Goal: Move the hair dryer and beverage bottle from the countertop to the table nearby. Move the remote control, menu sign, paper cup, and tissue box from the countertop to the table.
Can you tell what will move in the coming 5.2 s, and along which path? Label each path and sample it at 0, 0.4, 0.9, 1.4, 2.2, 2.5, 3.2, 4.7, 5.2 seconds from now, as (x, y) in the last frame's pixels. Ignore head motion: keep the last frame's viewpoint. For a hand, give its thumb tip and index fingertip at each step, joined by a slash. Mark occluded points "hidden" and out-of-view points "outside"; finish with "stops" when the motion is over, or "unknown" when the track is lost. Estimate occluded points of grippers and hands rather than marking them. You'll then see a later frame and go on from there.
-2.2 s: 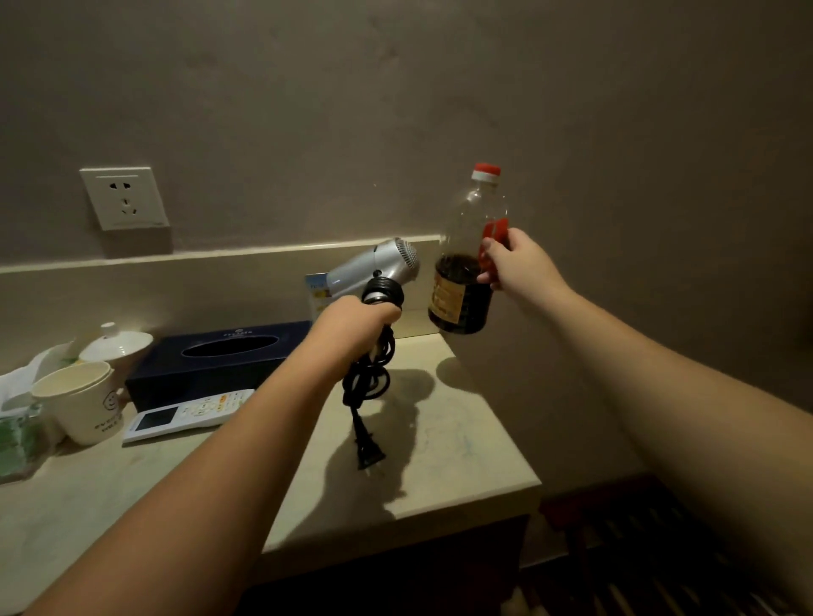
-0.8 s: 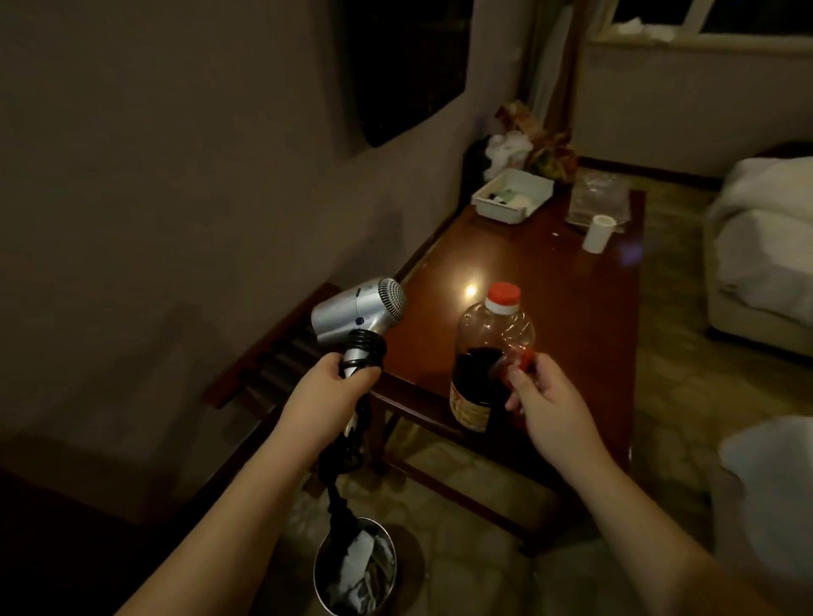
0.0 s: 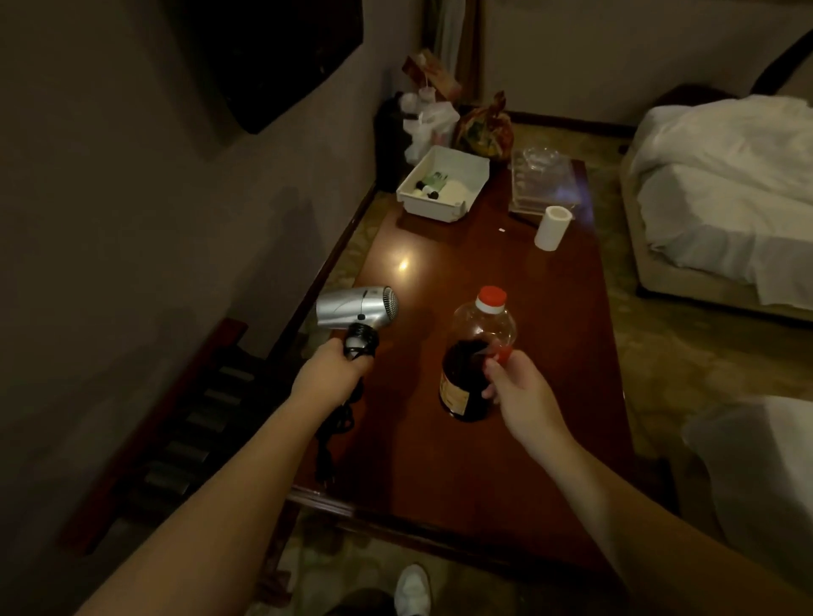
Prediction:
silver hair dryer with black cord: (360, 330) (376, 307) (383, 296) (389, 292) (381, 287) stops
red-capped bottle of dark liquid: (475, 356) (446, 298) (435, 263) (437, 251) stops
left hand: (371, 355)/(356, 362) (380, 317)/(364, 319) (385, 301)/(368, 298) (388, 298)/(372, 295) (368, 323)/(355, 326) (345, 422)/(330, 417) outside unknown
right hand: (491, 360)/(482, 364) (455, 297)/(447, 299) (437, 262)/(434, 263) (435, 253)/(434, 251) (430, 301)/(430, 297) (438, 393)/(437, 374) outside unknown

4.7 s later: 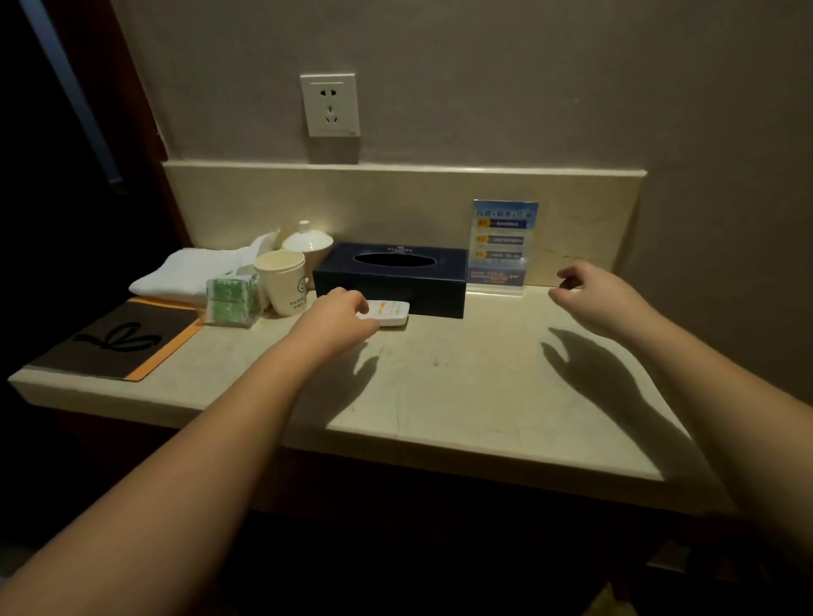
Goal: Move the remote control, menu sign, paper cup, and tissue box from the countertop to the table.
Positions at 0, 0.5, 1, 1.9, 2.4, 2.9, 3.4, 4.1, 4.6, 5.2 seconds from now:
white remote control: (372, 312) (372, 312) (370, 317) (462, 366) outside outside hidden hidden hidden outside
blue sign in acrylic stand: (500, 246) (500, 246) (504, 246) (685, 299) outside hidden hidden hidden hidden hidden
left hand: (375, 318)/(368, 305) (378, 326)/(372, 298) (381, 331)/(383, 307) (499, 345)/(482, 305) outside/(733, 523) outside unknown
right hand: (547, 288)/(555, 269) (516, 268)/(522, 256) (513, 266)/(512, 267) (690, 343)/(675, 346) outside unknown

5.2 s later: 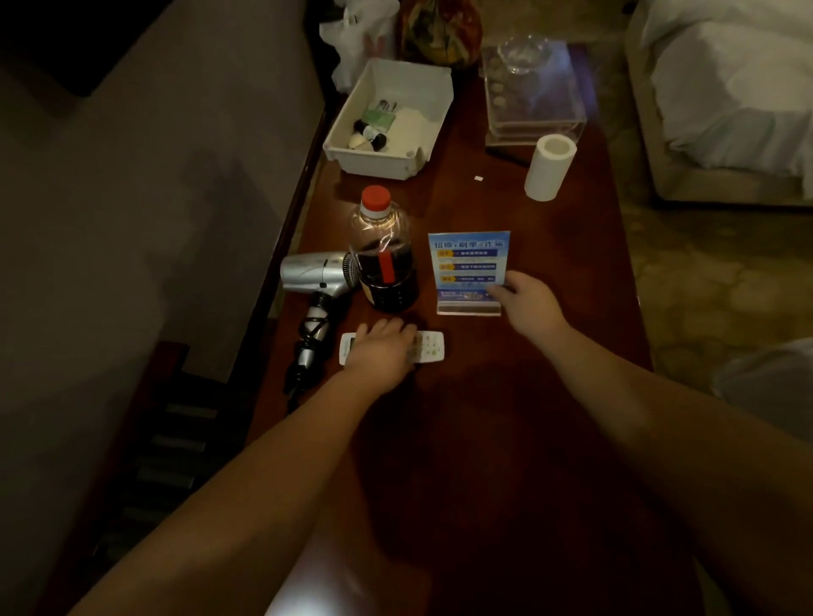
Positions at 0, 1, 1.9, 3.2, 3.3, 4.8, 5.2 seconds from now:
left hand: (412, 357)/(413, 321) (403, 355)/(398, 317) outside unknown
right hand: (490, 283)/(486, 280) (498, 294)/(505, 278) outside unknown

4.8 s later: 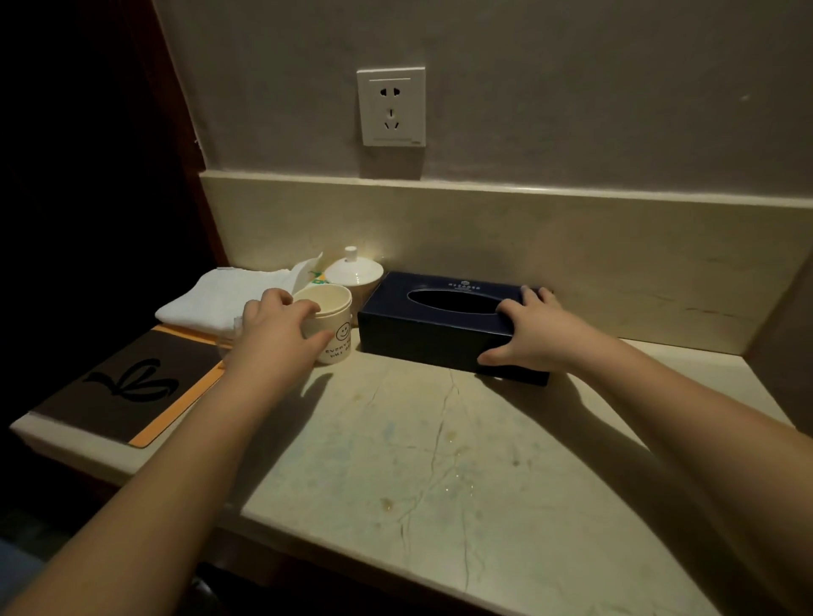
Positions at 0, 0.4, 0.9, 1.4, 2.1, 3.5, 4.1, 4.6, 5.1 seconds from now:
white paper cup: (327, 323) (327, 329) (322, 337) (276, 440) outside hidden hidden hidden hidden
dark blue tissue box: (455, 323) (456, 324) (473, 321) (540, 389) outside hidden hidden hidden hidden
left hand: (330, 324)/(315, 300) (326, 325)/(314, 317) (318, 338)/(304, 333) (256, 463)/(236, 459) outside unknown
right hand: (477, 355)/(493, 303) (473, 354)/(492, 303) (489, 357)/(511, 300) (566, 474)/(611, 395) unknown

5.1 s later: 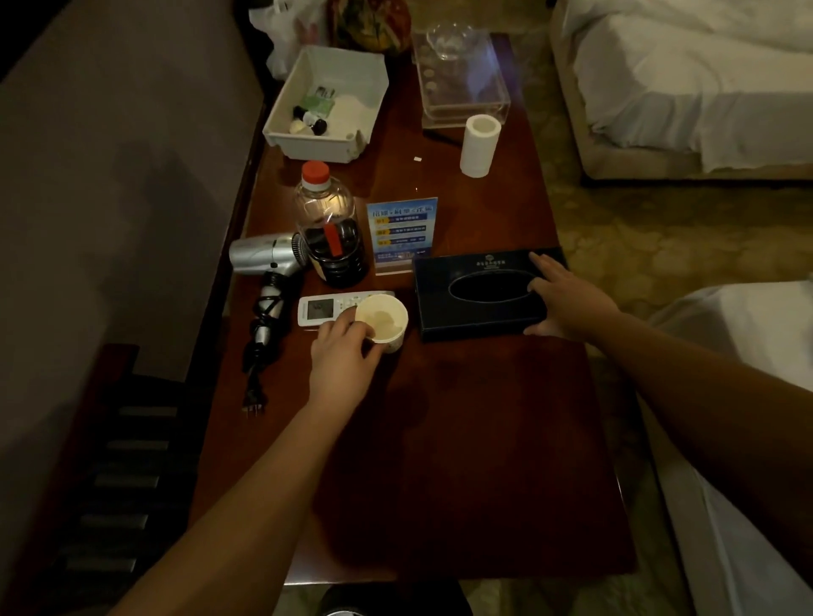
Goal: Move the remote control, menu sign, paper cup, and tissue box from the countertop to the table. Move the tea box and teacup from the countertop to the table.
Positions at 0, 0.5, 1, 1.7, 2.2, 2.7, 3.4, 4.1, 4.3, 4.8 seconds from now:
left hand: (379, 341)/(370, 331) (386, 353)/(371, 320) (350, 410)/(336, 392) outside unknown
right hand: (520, 329)/(528, 288) (522, 336)/(522, 279) (539, 369)/(543, 366) outside unknown

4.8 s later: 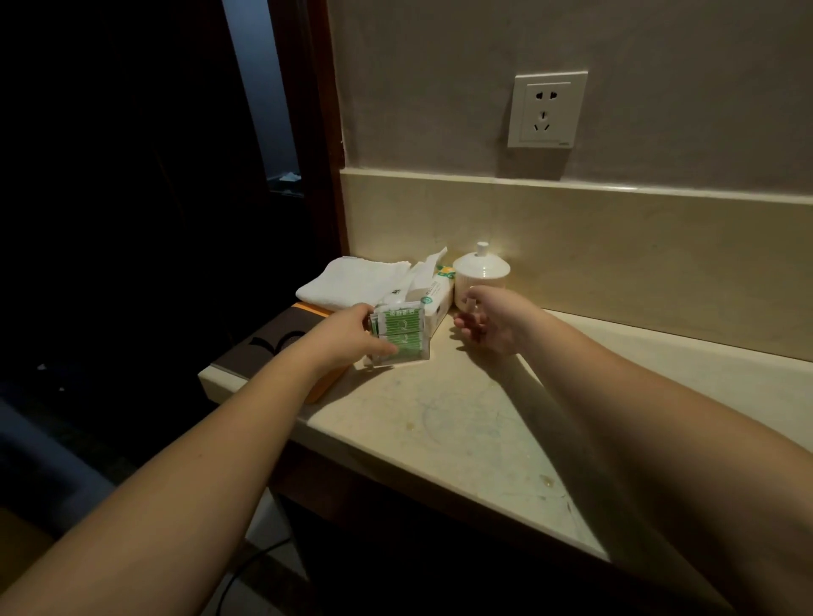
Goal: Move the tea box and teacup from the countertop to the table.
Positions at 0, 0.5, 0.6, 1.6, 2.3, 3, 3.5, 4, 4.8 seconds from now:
clear box of green tea packets: (399, 333) (397, 350) (383, 377) hidden hidden hidden hidden hidden hidden
white lidded ceramic teacup: (481, 278) (498, 296) (506, 305) hidden hidden hidden hidden hidden hidden
left hand: (396, 352)/(386, 322) (399, 370)/(380, 334) (387, 397)/(369, 355) unknown
right hand: (466, 301)/(458, 311) (510, 316)/(502, 326) (522, 330)/(512, 341) unknown

